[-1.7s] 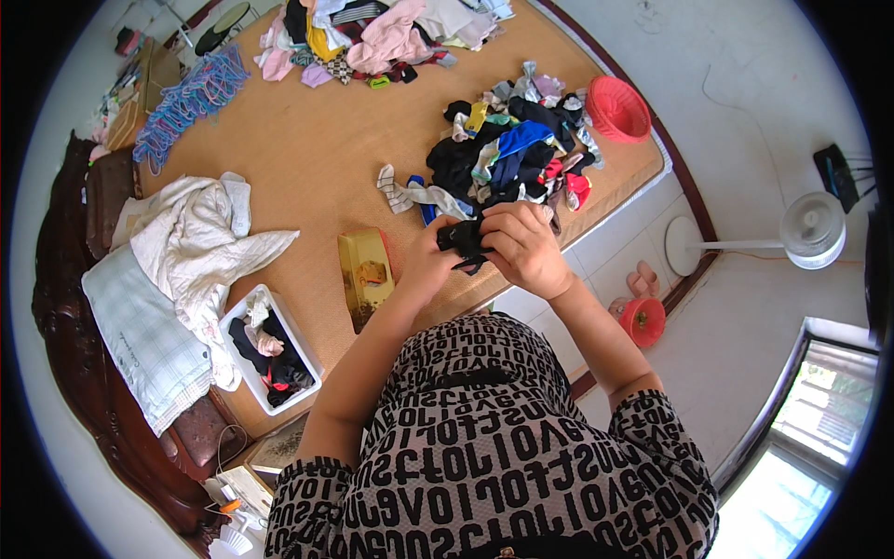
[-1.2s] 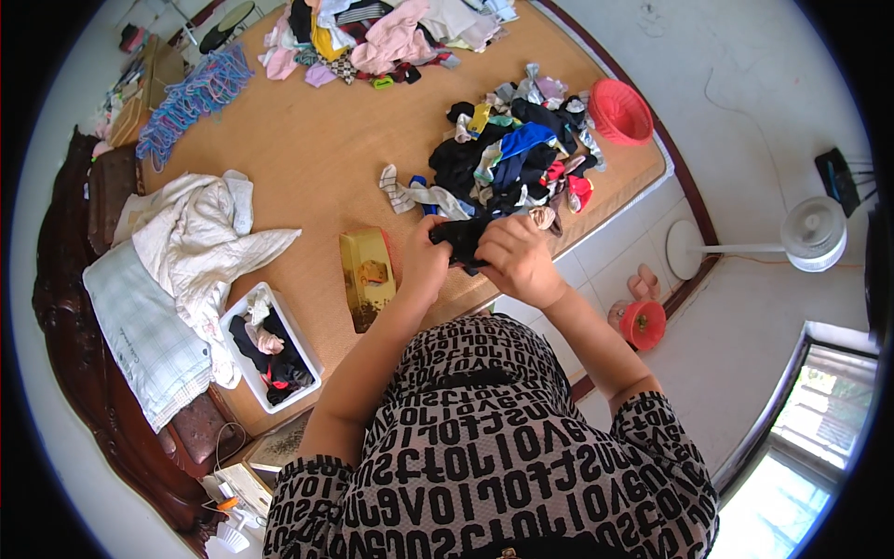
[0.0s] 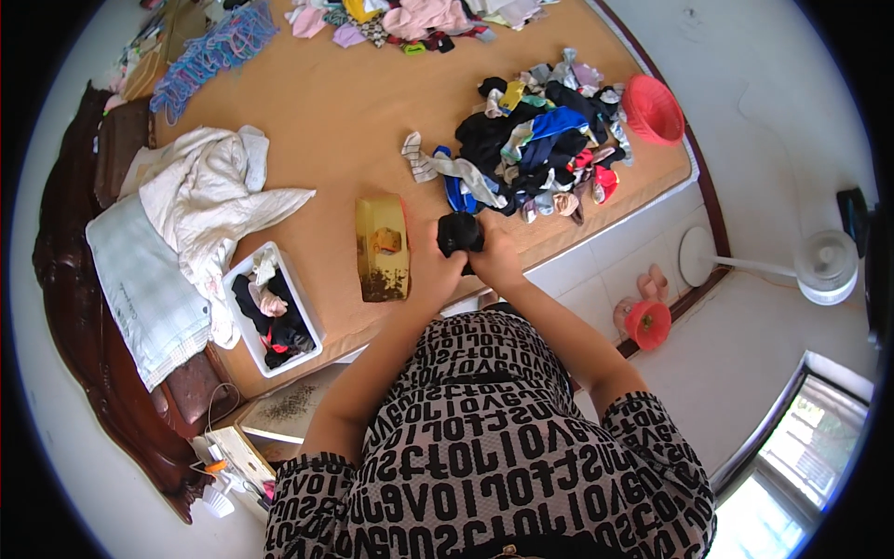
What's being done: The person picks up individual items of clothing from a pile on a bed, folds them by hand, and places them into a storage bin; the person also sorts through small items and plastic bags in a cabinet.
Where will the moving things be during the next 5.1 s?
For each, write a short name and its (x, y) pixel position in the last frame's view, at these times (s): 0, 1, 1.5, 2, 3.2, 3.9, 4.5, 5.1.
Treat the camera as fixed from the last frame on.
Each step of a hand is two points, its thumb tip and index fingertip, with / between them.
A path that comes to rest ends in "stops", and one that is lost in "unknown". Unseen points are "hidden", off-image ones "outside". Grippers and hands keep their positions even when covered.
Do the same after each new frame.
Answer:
black socks: (460, 233) (367, 247) (348, 240) (348, 240) hidden hidden hidden hidden
gold and red box: (381, 247) (380, 238) (381, 235) (369, 209) hidden hidden hidden hidden
left hand: (464, 242)/(453, 232) (383, 293)/(380, 283) (393, 283)/(396, 279) (411, 293)/(411, 287) (381, 475)/(378, 470) (373, 460)/(370, 461) (370, 461)/(377, 470) (370, 465)/(374, 461)
right hand: (463, 246)/(471, 229) (403, 272)/(406, 261) (460, 236)/(462, 231) (422, 286)/(420, 287) (372, 460)/(369, 459) (347, 467)/(342, 468) (376, 441)/(370, 438) (338, 441)/(330, 446)

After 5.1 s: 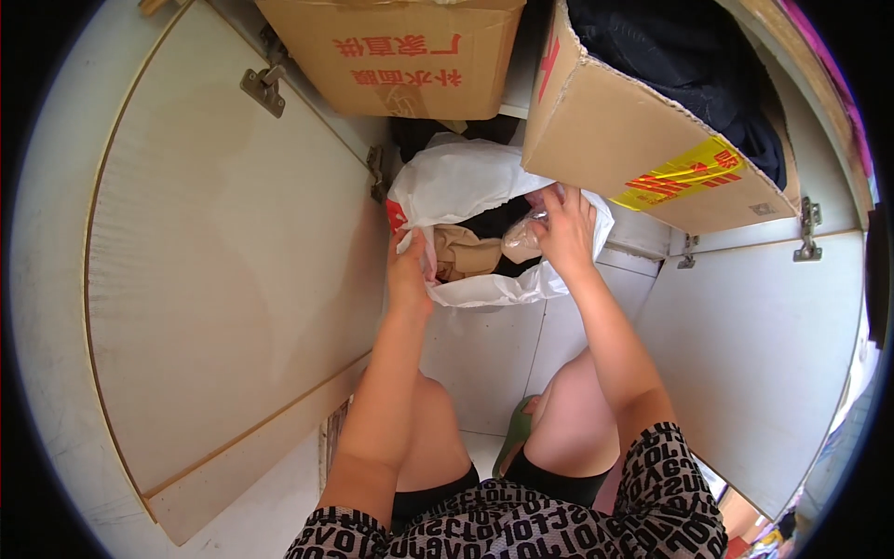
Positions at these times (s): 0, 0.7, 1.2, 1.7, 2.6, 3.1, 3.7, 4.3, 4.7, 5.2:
white and red plastic bag: (489, 224) (470, 228) (490, 235) (469, 227) (552, 237) (631, 247) (628, 246) (639, 240) stops
black bag with cream handles: (440, 131) (440, 131) (440, 131) (440, 131) (440, 131) (440, 131) (470, 145) (470, 150) (476, 212) (476, 257)
left hand: (415, 228)/(408, 228) (408, 226)/(412, 215) (427, 234)/(433, 224) (472, 237)/(450, 227) (510, 264)/(473, 245) (617, 237)/(606, 217) (449, 165)/(448, 123) (497, 202)/(493, 198) (522, 307)/(514, 304) (419, 254)/(375, 240)
right hand: (538, 214)/(545, 188) (535, 204)/(533, 210) (581, 195)/(553, 191) (485, 297)/(479, 265) (602, 209)/(601, 195) (661, 222)/(691, 223) (652, 213)/(670, 208) (672, 219)/(684, 215) (502, 255)/(520, 249) (521, 270)/(550, 282)

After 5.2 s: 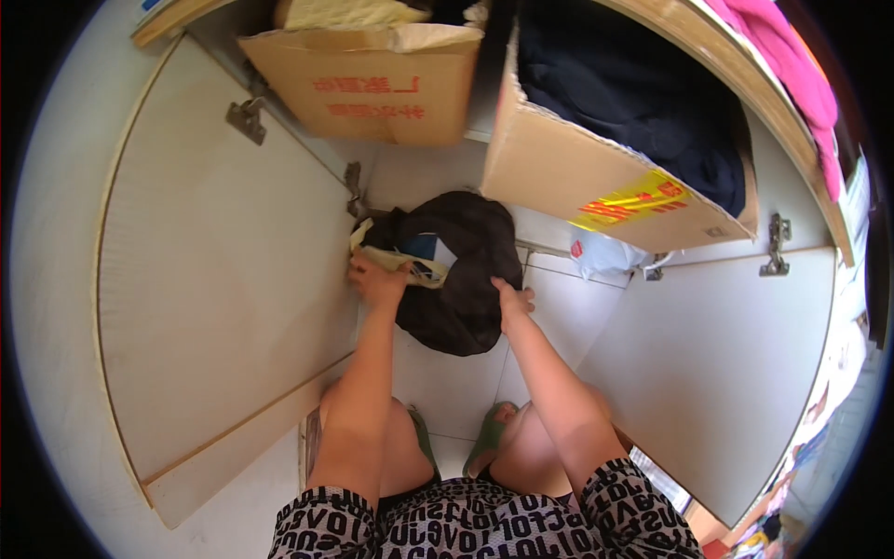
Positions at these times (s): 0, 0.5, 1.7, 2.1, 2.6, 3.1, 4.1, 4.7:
white and red plastic bag: (608, 256) (608, 256) (638, 245) (624, 236) (515, 274) (513, 284) (511, 296) (506, 311)
black bag with cream handles: (450, 273) (451, 264) hidden (448, 166) stops
left hand: (397, 268)/(355, 254) (413, 255)/(416, 251) (470, 163)/(463, 142) (528, 251)/(518, 234) (474, 256)/(465, 243) (436, 251)/(427, 247) (462, 256)/(461, 251) (505, 361)/(501, 282)
right hand: (495, 282)/(524, 293) (492, 281)/(487, 277) (604, 256)/(632, 245) (577, 259)/(579, 262) (442, 379)/(451, 381) (566, 291)/(579, 288) (494, 323)/(487, 312) (513, 318)/(519, 284)

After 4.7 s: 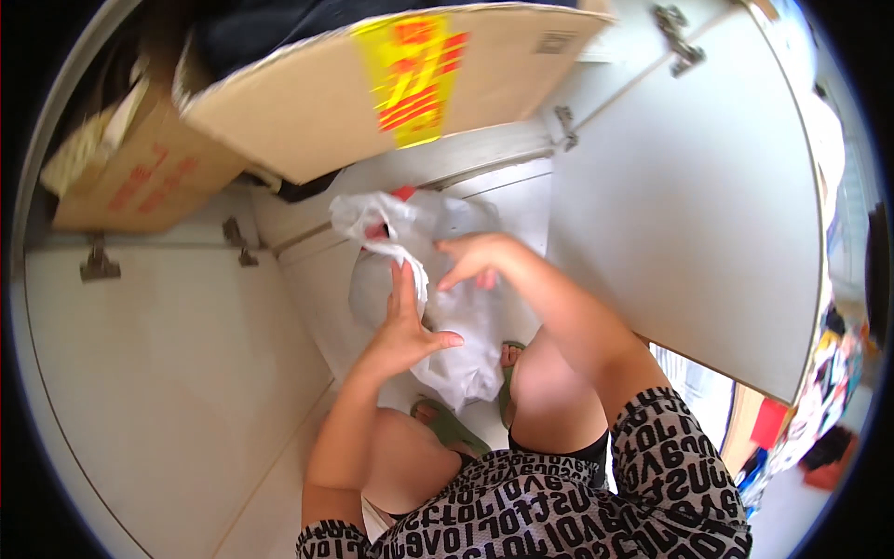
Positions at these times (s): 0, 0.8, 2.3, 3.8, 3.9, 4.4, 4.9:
white and red plastic bag: (433, 286) (424, 241) hidden hidden hidden hidden hidden
left hand: (456, 338)/(407, 260) (367, 241)/(376, 234) (380, 229)/(359, 209) (741, 538)/(746, 512) (751, 535)/(754, 514) (763, 541)/(767, 525) (772, 509)/(756, 517)
right hand: (446, 289)/(442, 249) (474, 211)/(480, 222) (491, 134)/(497, 125) (780, 500)/(758, 477) (784, 498)/(766, 479) (755, 506)/(759, 500) (778, 527)/(784, 518)

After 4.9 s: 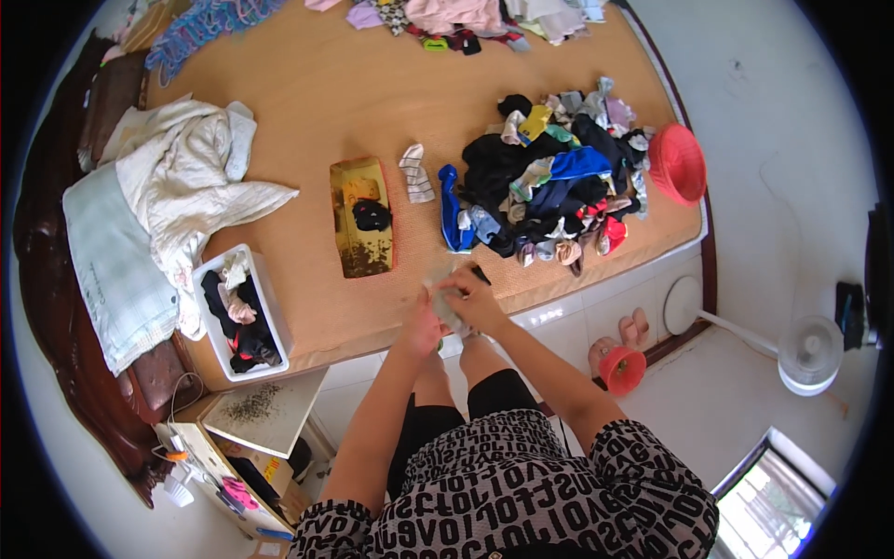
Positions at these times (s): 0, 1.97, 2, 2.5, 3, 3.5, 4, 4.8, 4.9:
light grey sock: (446, 300) (457, 280) (457, 282) (426, 299) (466, 239) stops
blue SUPER sock: (451, 210) (451, 210) (451, 210) (457, 202) (505, 166) (506, 209) (433, 241) (438, 270) (435, 268)
blue SUPER sock: (577, 164) (577, 164) (577, 164) (577, 164) (588, 153) (548, 219) (463, 278) (419, 310) (416, 317)
left hand: (426, 293)/(442, 293) (470, 279)/(462, 269) (469, 281)/(460, 271) (440, 287)/(428, 285) (464, 264)/(451, 257) (506, 210)/(498, 198) (400, 237)/(408, 219) (365, 276)/(393, 252) (361, 280)/(387, 256)
right hand: (448, 295)/(440, 285) (466, 222)/(462, 223) (462, 232)/(456, 231) (481, 230)/(482, 227) (567, 148)/(567, 155) (550, 217)/(551, 209) (543, 263)/(543, 241) (525, 290)/(519, 277) (521, 290)/(517, 275)

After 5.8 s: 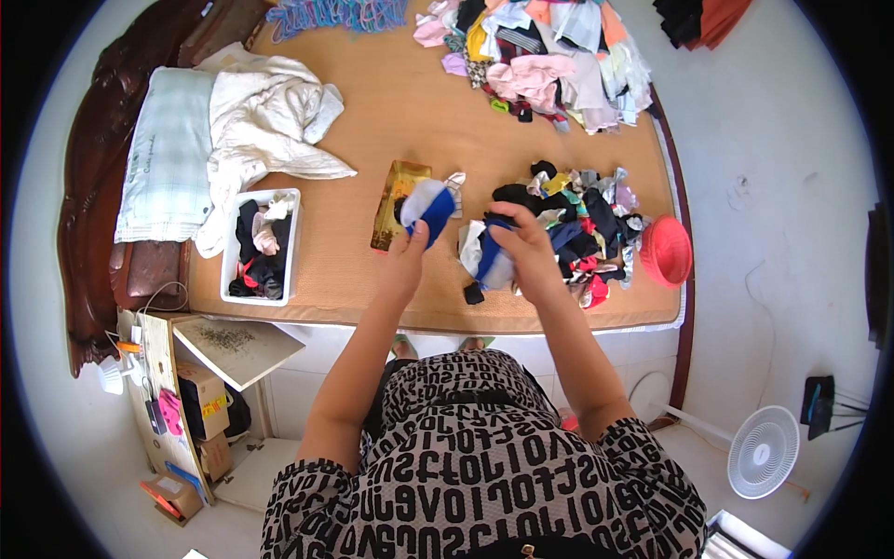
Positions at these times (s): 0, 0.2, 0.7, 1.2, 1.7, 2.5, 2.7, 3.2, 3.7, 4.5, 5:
blue SUPER sock: (493, 254) (470, 264) (469, 232) (511, 217) (457, 235) (447, 261) (443, 262) (448, 274) (449, 265) (445, 270) (448, 262)
blue SUPER sock: (427, 210) (455, 240) (462, 240) (501, 211) (455, 240) (445, 265) (441, 265) (447, 278) (448, 271) (444, 275) (448, 269)
left hand: (417, 223)/(423, 225) (452, 239)/(456, 227) (462, 241)/(467, 234) (456, 276)/(453, 274) (422, 224)/(471, 241) (448, 260)/(453, 251) (442, 263)/(449, 254) (454, 274)/(463, 264) (447, 281)/(457, 272) (442, 284)/(458, 263) (445, 292)/(461, 278)
right hand: (497, 231)/(494, 207) (489, 205)/(471, 191) (466, 223)/(460, 211) (547, 156)/(549, 144) (463, 249)/(459, 233) (461, 275)/(471, 258) (466, 285)/(460, 270) (470, 280)/(483, 271) (469, 294)/(462, 278) (468, 302)/(470, 283) (474, 309)/(470, 287)

